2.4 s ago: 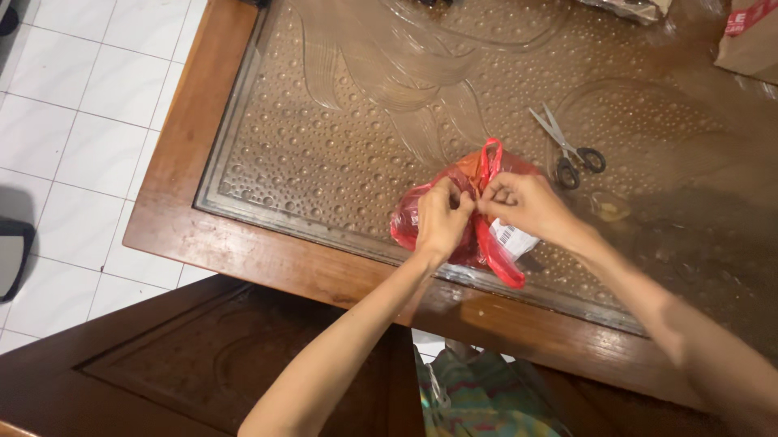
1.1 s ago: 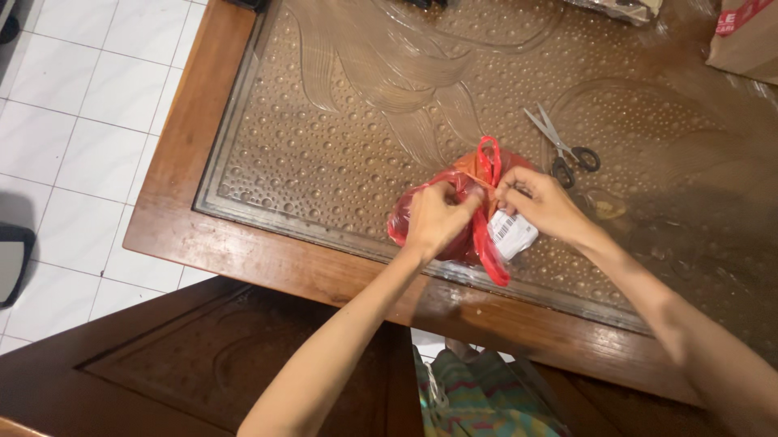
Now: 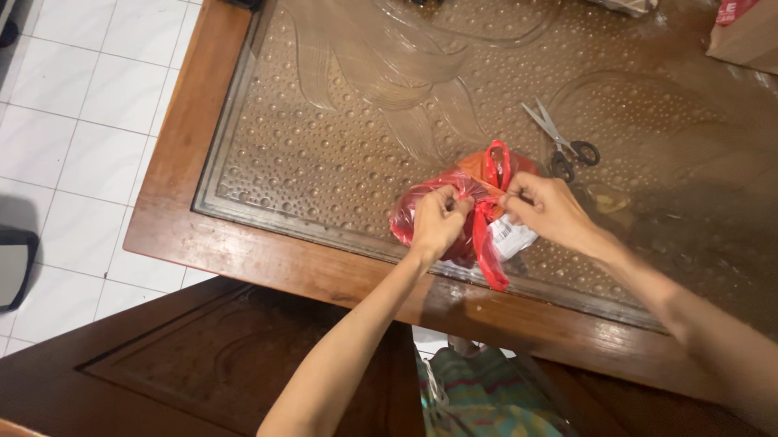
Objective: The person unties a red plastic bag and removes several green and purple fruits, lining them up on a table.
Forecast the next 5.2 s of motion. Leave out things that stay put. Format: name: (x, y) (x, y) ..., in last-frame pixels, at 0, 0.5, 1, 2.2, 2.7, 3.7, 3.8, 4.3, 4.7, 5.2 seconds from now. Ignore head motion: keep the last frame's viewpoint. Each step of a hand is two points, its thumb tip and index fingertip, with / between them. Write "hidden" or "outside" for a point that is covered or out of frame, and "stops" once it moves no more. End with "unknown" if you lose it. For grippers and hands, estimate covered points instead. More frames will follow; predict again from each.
strip of orange tape: (484, 182) (483, 176) (488, 182) (490, 182) (481, 173) (480, 168) (480, 165) (481, 166) (457, 164) (468, 156)
left hand: (470, 200)/(463, 210) (497, 204)/(471, 191) (484, 201)/(466, 193) (485, 199)/(465, 183) (477, 196)/(469, 192) (476, 201)/(473, 194) (474, 208)/(473, 199) (482, 197)/(470, 190) (484, 204)/(477, 187) (481, 205)/(477, 195)
right hand: (504, 201)/(507, 206) (501, 201)/(504, 204) (510, 208)/(510, 210) (511, 198)/(502, 203) (501, 183)/(503, 202) (492, 172)/(493, 179) (495, 166)/(496, 172) (492, 191)/(502, 164) (479, 179)/(474, 167) (489, 155)/(479, 152)

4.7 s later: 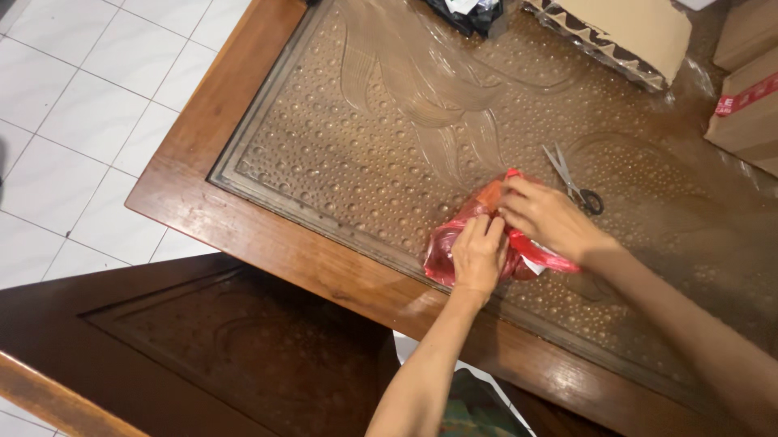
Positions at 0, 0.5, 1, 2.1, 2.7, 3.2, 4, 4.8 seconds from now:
red plastic bag: (484, 234) (485, 233) (482, 236) (506, 235) (519, 229) (525, 238) (532, 243) (541, 235)
strip of orange tape: (491, 195) (497, 190) hidden (538, 172) (583, 196) (615, 243) (570, 243) (592, 229)
left hand: (504, 238)/(502, 221) (500, 239)/(500, 228) (502, 239)/(501, 227) (504, 200)/(492, 188) (517, 215)/(507, 190) (514, 205)/(520, 198) (545, 242)/(521, 224) (531, 248)/(544, 221)
right hand: (508, 214)/(505, 201) (517, 193)/(507, 189) (492, 198)/(490, 191) (547, 162)/(547, 166) (610, 183)/(579, 179) (650, 223)/(605, 218) (575, 243)/(569, 238) (593, 224)/(583, 207)

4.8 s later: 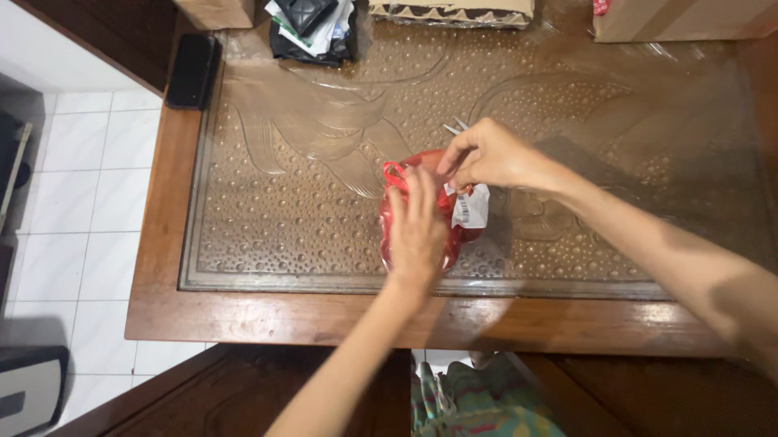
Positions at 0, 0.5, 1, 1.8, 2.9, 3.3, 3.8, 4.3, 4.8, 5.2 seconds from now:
red plastic bag: (430, 209) (441, 211) (427, 213) (428, 212) (353, 219) (342, 224) (341, 224) (340, 225) (340, 216) (340, 216)
black-handled scissors: (459, 130) (459, 130) (459, 130) (459, 130) (410, 178) (379, 191) (373, 193) (378, 193) (458, 154) (466, 153)
strip of orange tape: (463, 186) (477, 170) (469, 170) (418, 198) (320, 183) (313, 184) (313, 183) (303, 171) (314, 112) (414, 87)
left hand: (427, 225)/(427, 197) (467, 206)/(470, 169) (460, 201)/(444, 195) (439, 196)/(432, 207) (340, 200)/(330, 196) (333, 197)/(326, 193) (333, 194)/(326, 194) (327, 183)/(325, 185) (330, 107)/(348, 120) (421, 77)/(449, 93)
right hand: (461, 182)/(447, 171) (474, 166)/(467, 157) (461, 163)/(456, 152) (455, 147)/(448, 133) (433, 199)/(422, 159) (402, 210)/(388, 171) (396, 211)/(385, 168) (395, 197)/(388, 166) (472, 162)/(473, 131) (457, 79)/(452, 85)

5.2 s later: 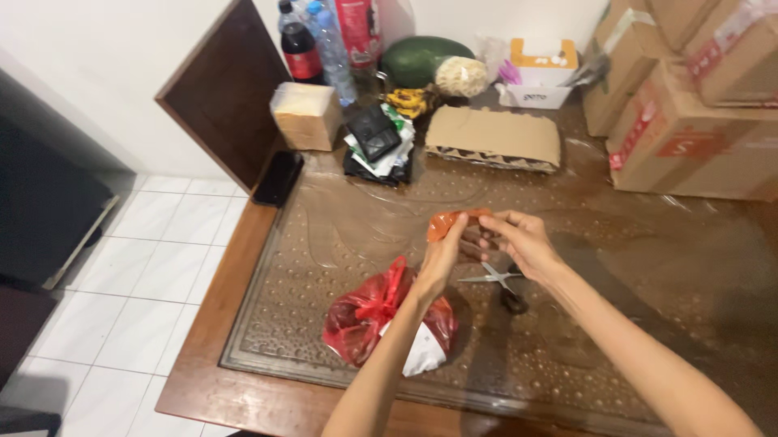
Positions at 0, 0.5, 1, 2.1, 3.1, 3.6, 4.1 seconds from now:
strip of orange tape: (455, 221) (527, 221) (461, 212) (378, 243) (493, 133) hidden hidden
left hand: (461, 215)/(483, 228) (502, 230)/(501, 224) (451, 233)/(444, 219) (360, 270)/(350, 245) (470, 133)/(471, 127) unknown
right hand: (490, 219)/(485, 221) (549, 220)/(551, 219) (476, 200)/(484, 195) (393, 233)/(392, 227) (503, 135)/(517, 133) (521, 164)/(525, 156) (401, 307)/(403, 300)

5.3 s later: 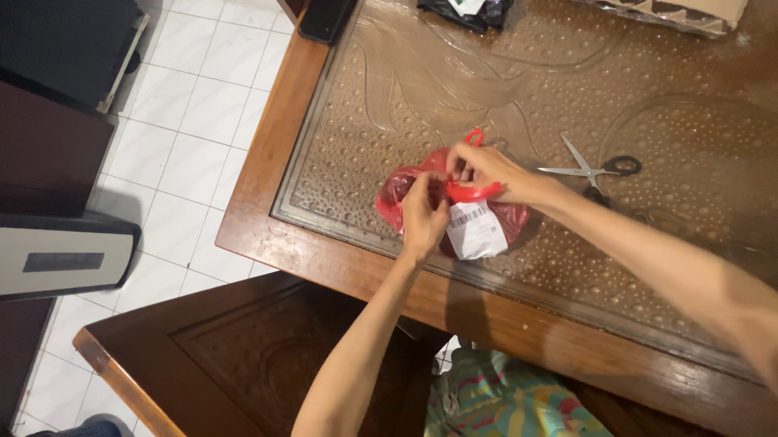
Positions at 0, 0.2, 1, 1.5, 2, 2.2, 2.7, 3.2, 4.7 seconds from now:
left hand: (444, 198)/(444, 179) (447, 195)/(443, 174) (456, 189)/(439, 132) (462, 194)/(441, 135) (453, 190)/(449, 148) (456, 189)/(445, 147) (453, 185)/(450, 122) (459, 193)/(449, 153) (439, 171)/(446, 157)
right hand: (458, 188)/(457, 173) (455, 185)/(450, 164) (460, 180)/(458, 160) (464, 177)/(460, 151) (462, 181)/(463, 169) (456, 173)/(466, 161) (460, 162)/(464, 170) (460, 161)/(464, 161) (459, 189)/(474, 178)

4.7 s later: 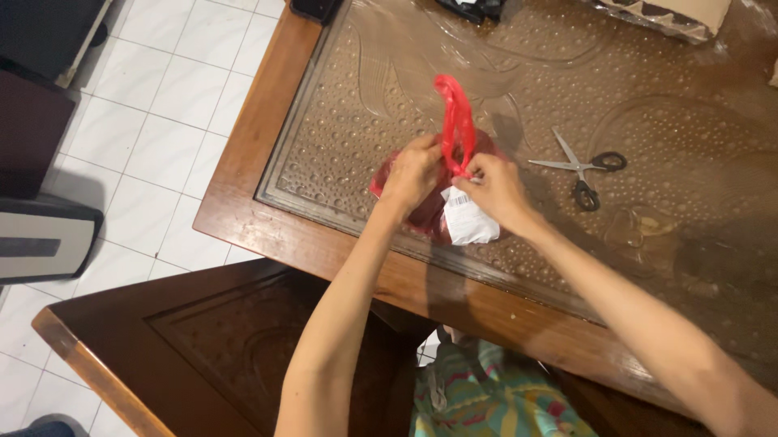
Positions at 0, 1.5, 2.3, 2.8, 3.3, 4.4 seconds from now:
red plastic bag: (442, 188) (442, 173) (450, 189) (458, 174) (442, 186) (429, 182)
dark purple avocado: hidden hidden hidden hidden (393, 169) (455, 102)
left hand: (436, 165)/(444, 151) (370, 94)/(371, 101) (419, 196)/(419, 157) (415, 225)/(418, 188) (374, 190)/(368, 171) (391, 186)/(383, 157)
right hand: (456, 183)/(471, 174) (495, 175)/(502, 170) (460, 166)/(452, 175) (484, 148)/(442, 113) (429, 166)/(398, 142) (482, 77)/(436, 94)

